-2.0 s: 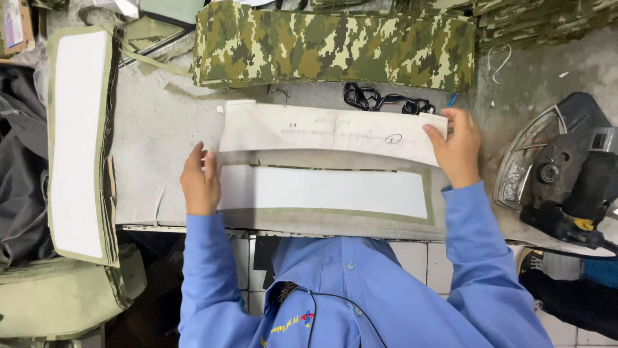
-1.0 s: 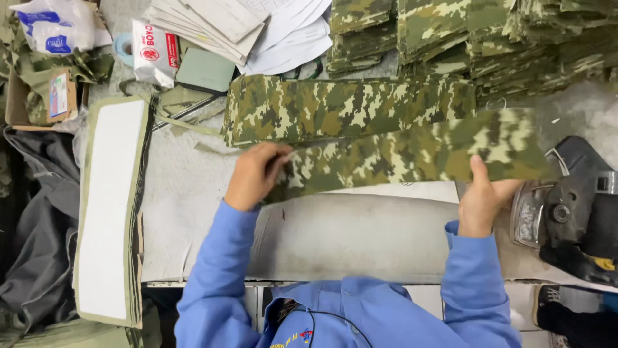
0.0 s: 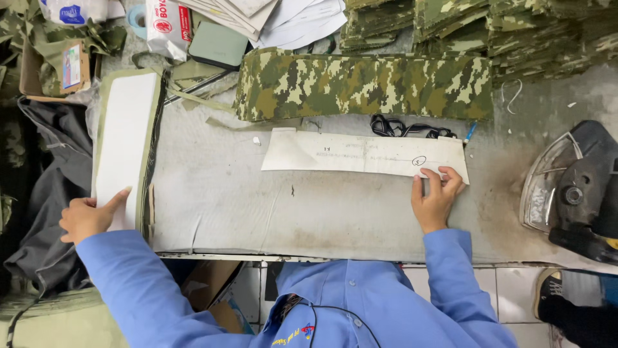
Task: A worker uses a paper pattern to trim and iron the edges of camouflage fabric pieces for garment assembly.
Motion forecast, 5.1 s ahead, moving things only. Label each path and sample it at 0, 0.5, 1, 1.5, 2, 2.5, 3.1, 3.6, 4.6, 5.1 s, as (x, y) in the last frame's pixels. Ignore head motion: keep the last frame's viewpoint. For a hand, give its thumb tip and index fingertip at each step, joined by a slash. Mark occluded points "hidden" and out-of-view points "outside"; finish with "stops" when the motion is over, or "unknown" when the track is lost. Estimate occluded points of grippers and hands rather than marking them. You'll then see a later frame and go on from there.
white paper pattern: (365, 154) (365, 154) (365, 154) (367, 155) (362, 214) stops
camouflage fabric piece with white backing: (123, 159) (347, 261) (370, 218) (363, 220) stops
black scissors with cord: (433, 131) (433, 131) (433, 131) (433, 131) (433, 131) (433, 131) (426, 144) (353, 156) (296, 163) (350, 170)
left hand: (129, 195)/(95, 210) (334, 287)/(344, 257) (297, 200)/(294, 199) (268, 151)/(260, 149) (268, 214)/(262, 211) (266, 214)/(261, 210) (269, 212)/(269, 210) (266, 212)/(268, 208) (283, 213)/(285, 204) (285, 216)/(286, 204)
right hand: (420, 181)/(422, 177) (365, 277)/(363, 220) (457, 203)/(462, 204) (464, 175)/(470, 161) (458, 234)/(458, 221) (457, 235)/(456, 223) (442, 154)/(429, 147) (366, 160)/(355, 159) (292, 187)/(297, 167) (346, 188)/(347, 173)

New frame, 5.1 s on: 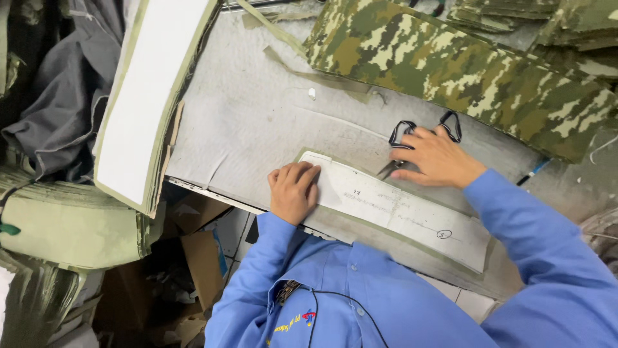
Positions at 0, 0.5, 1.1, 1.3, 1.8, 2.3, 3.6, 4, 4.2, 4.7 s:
black scissors with cord: (401, 162) (509, 197) (493, 195) (517, 178) (514, 165) stops
steam iron: (604, 237) (604, 237) (604, 237) (604, 237) (615, 273) (497, 266) (409, 200) (388, 195) (400, 213) outside
left hand: (314, 187)/(320, 174) (436, 211)/(442, 203) (467, 218)/(460, 220) (467, 222)/(462, 222) (456, 225)/(466, 223) (448, 225)/(455, 221) (336, 170)/(332, 171) (329, 182)/(330, 161) (334, 186)/(334, 168) (308, 175)/(304, 162)
right hand: (391, 181)/(396, 164) (484, 220)/(498, 199) (478, 217)/(488, 199) (501, 204)/(508, 177) outside (524, 275)/(542, 263) (400, 210)/(413, 191) (371, 209)/(381, 188) (386, 227)/(396, 205) outside

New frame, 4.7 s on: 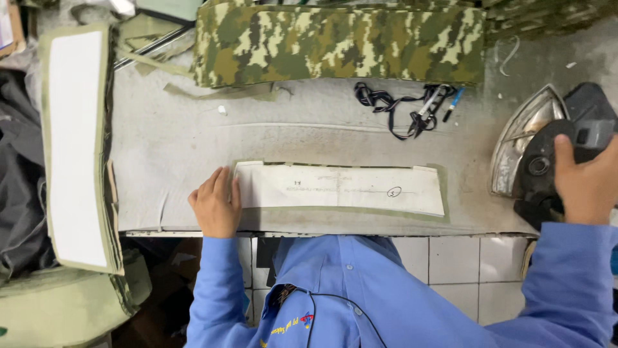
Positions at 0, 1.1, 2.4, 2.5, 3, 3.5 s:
white paper pattern: (338, 187) (338, 187) (339, 177) (346, 144) (335, 122) (335, 122)
camouflage fabric piece with white backing: (338, 208) (338, 208) (338, 208) (338, 208) (332, 186) (480, 143)
steam iron: (550, 164) (519, 215) (561, 177) stops
left hand: (236, 184)/(229, 174) (402, 210)/(406, 205) (223, 182)/(216, 175) (219, 168)/(201, 156) (234, 180)/(214, 148) (347, 160)/(360, 152)
right hand: (563, 142)/(604, 137) (481, 233)/(495, 214) (450, 193)/(463, 192) (457, 160)/(472, 159) (281, 190)/(277, 185) (550, 139)/(602, 127)

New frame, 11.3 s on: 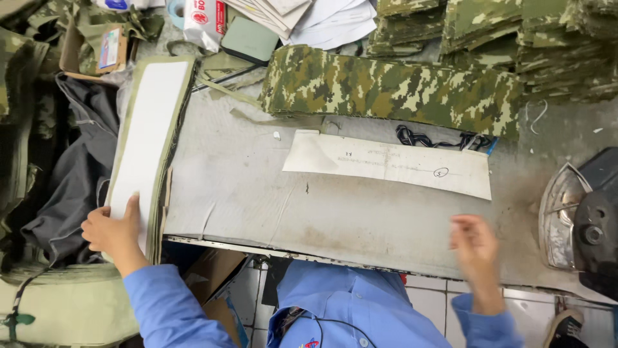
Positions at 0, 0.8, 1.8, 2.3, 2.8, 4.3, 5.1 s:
white paper pattern: (386, 161) (386, 161) (403, 163) (401, 198) (385, 216) (369, 219) (369, 219)
camouflage fabric piece with white backing: (143, 155) (287, 179) (370, 233) stops
black scissors with cord: (470, 142) (470, 142) (470, 142) (470, 142) (470, 142) (349, 166) (317, 164)
left hand: (131, 198)/(104, 213) (283, 237)/(286, 224) (297, 182)/(281, 167) (288, 190)/(281, 188) (282, 211)/(278, 208) (287, 216)/(290, 202) (304, 215)/(305, 200)
right hand: (461, 239)/(461, 235) (390, 295)/(397, 303) (478, 204)/(494, 198) (496, 228)/(502, 214) (474, 243)/(474, 232) (338, 181)/(350, 166) (310, 187)/(315, 168)

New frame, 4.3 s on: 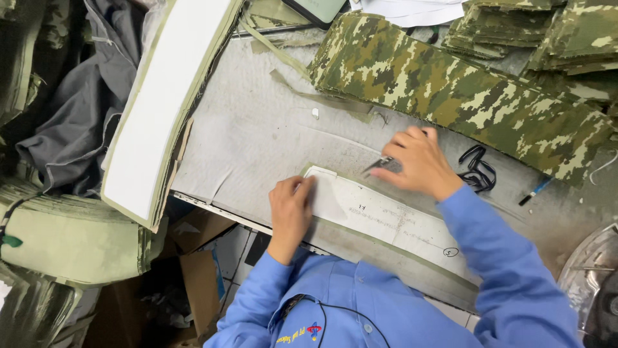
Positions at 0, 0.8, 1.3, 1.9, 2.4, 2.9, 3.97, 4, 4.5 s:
black scissors with cord: (388, 163) (352, 152) (444, 196) (491, 211) (495, 208) (514, 188) stops
steam iron: (597, 285) (597, 285) (597, 285) (597, 285) (597, 285) (613, 305) (426, 222) (420, 220) (414, 217)
left hand: (308, 201)/(315, 187) (326, 204)/(331, 189) (360, 207)/(349, 194) (468, 231)/(465, 235) (472, 239)/(471, 238) (464, 243)/(473, 239) (358, 199)/(367, 198) (355, 198)/(364, 196) (342, 182)/(338, 181)
right hand: (374, 179)/(390, 164) (339, 176)/(350, 157) (431, 220)/(441, 199) (483, 235)/(493, 215) (495, 229)/(503, 205) outside (425, 230)/(435, 205) (420, 229)/(430, 203) (408, 221)/(417, 198)

